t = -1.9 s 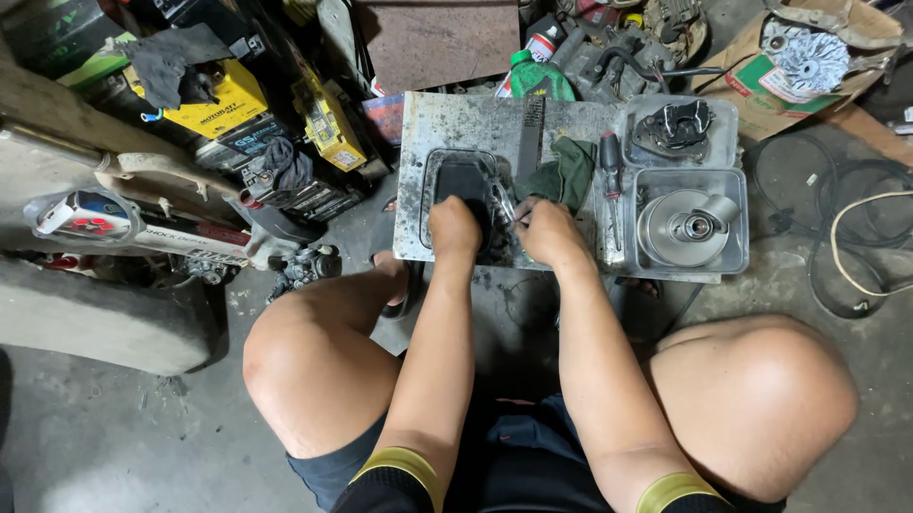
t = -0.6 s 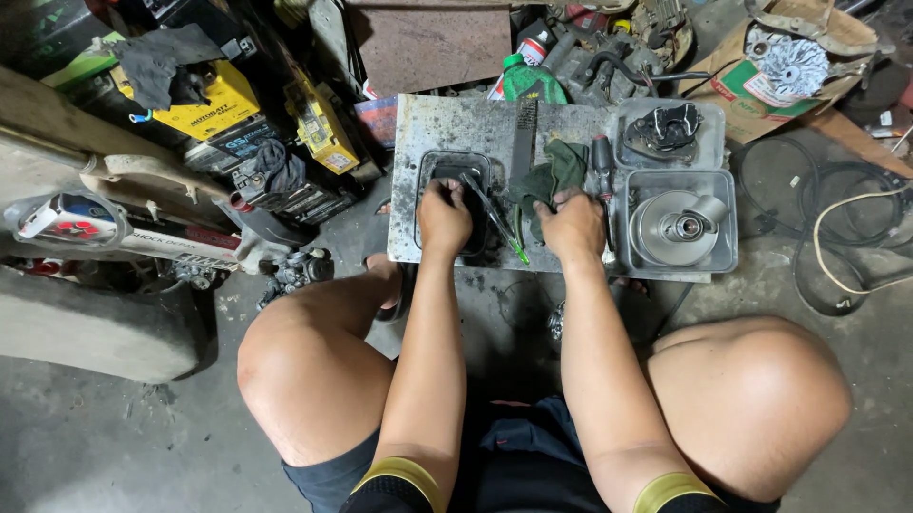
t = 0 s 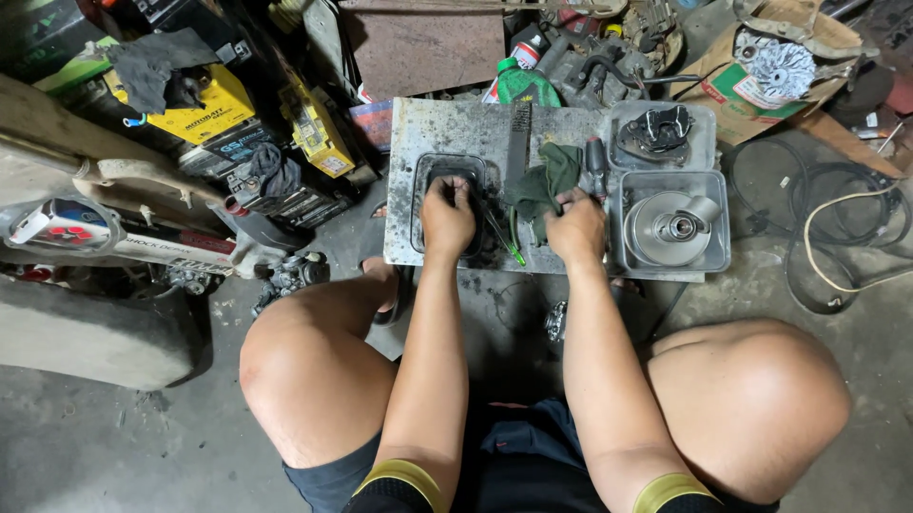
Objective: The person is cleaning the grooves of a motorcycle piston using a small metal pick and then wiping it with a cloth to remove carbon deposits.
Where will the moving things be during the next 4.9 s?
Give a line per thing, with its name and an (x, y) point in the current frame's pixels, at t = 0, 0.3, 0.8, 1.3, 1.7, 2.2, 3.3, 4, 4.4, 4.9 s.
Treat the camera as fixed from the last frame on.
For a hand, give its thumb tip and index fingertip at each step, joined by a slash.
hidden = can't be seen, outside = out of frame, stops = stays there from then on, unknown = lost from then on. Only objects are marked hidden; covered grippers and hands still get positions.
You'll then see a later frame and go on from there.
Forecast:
dark green cloth: (546, 180) (547, 184) (561, 183) (548, 183) (548, 188) (551, 189) (556, 190) (563, 187) (559, 188) (566, 184)
small dark engine part: (448, 191) (454, 188) (496, 189) (518, 189) hidden hidden hidden hidden hidden hidden
left hand: (461, 188)/(463, 187) (468, 186)/(470, 183) (517, 186)/(520, 182) (539, 188)/(538, 184) (535, 207)/(546, 197) (542, 209)/(544, 156) (549, 193)/(547, 183) (548, 189)/(555, 182) (547, 191)/(554, 175) (555, 185)/(563, 170)
right hand: (548, 214)/(558, 207) (586, 192)/(582, 182) (570, 180)/(575, 173) (545, 196)/(551, 186) (548, 197)/(552, 189) (555, 187)/(555, 171) (554, 181)/(565, 164) (561, 181)/(565, 168) (562, 189)/(559, 172) (565, 183)/(574, 166)

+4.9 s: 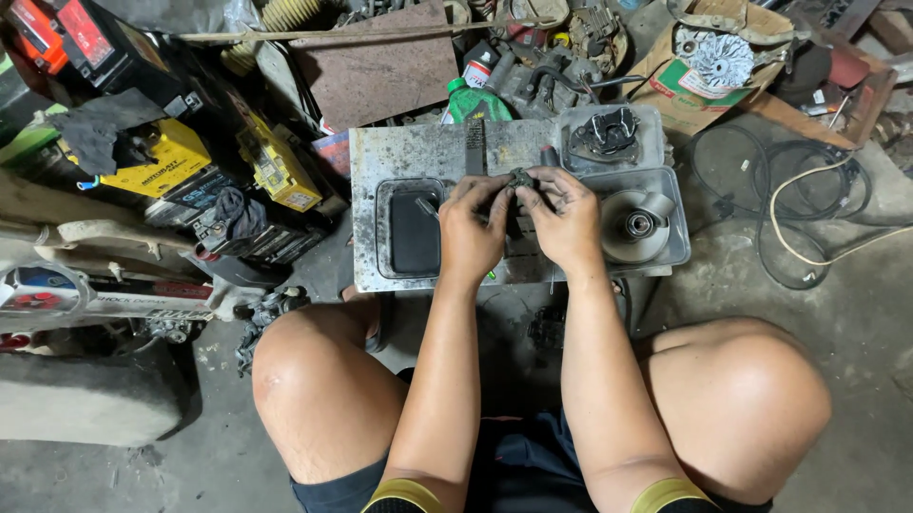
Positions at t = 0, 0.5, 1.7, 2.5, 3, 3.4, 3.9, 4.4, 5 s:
dark green cloth: (519, 192) (528, 187) (553, 195) (558, 194) (554, 192) (549, 193) (563, 196) stops
left hand: (508, 194)/(514, 179) (537, 193)/(527, 163) (554, 179)/(548, 167) (558, 186)/(553, 173) (548, 178)/(547, 173) (549, 178)/(543, 176) (566, 188)/(558, 175) (569, 192)/(559, 176) (557, 184)/(549, 180)
right hand: (522, 190)/(529, 173) (550, 178)/(542, 170) (555, 191)/(555, 169) (553, 201)/(557, 174) (551, 198)/(563, 171) (548, 202)/(561, 180) (571, 187)/(573, 171) (571, 187)/(573, 169) (551, 198)/(560, 176)

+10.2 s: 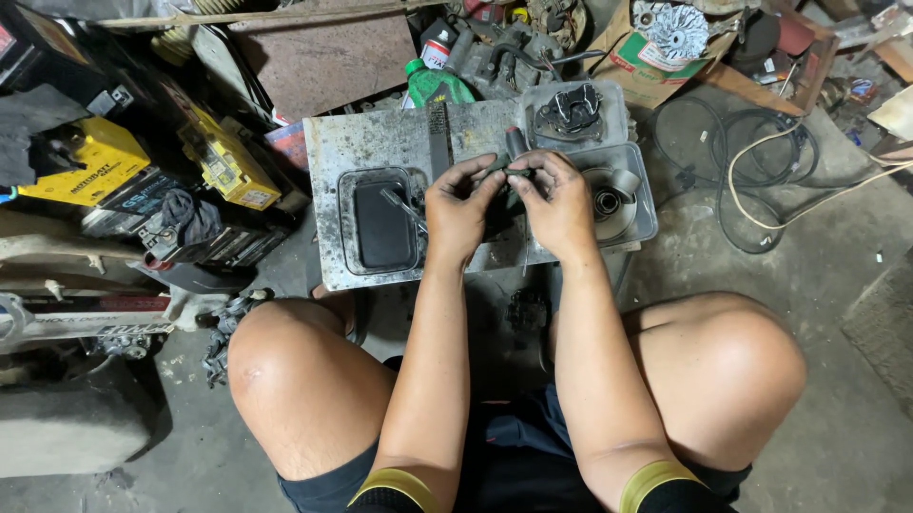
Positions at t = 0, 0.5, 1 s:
left hand: (505, 174)/(493, 155) (486, 169)/(481, 154) (500, 195)/(489, 148)

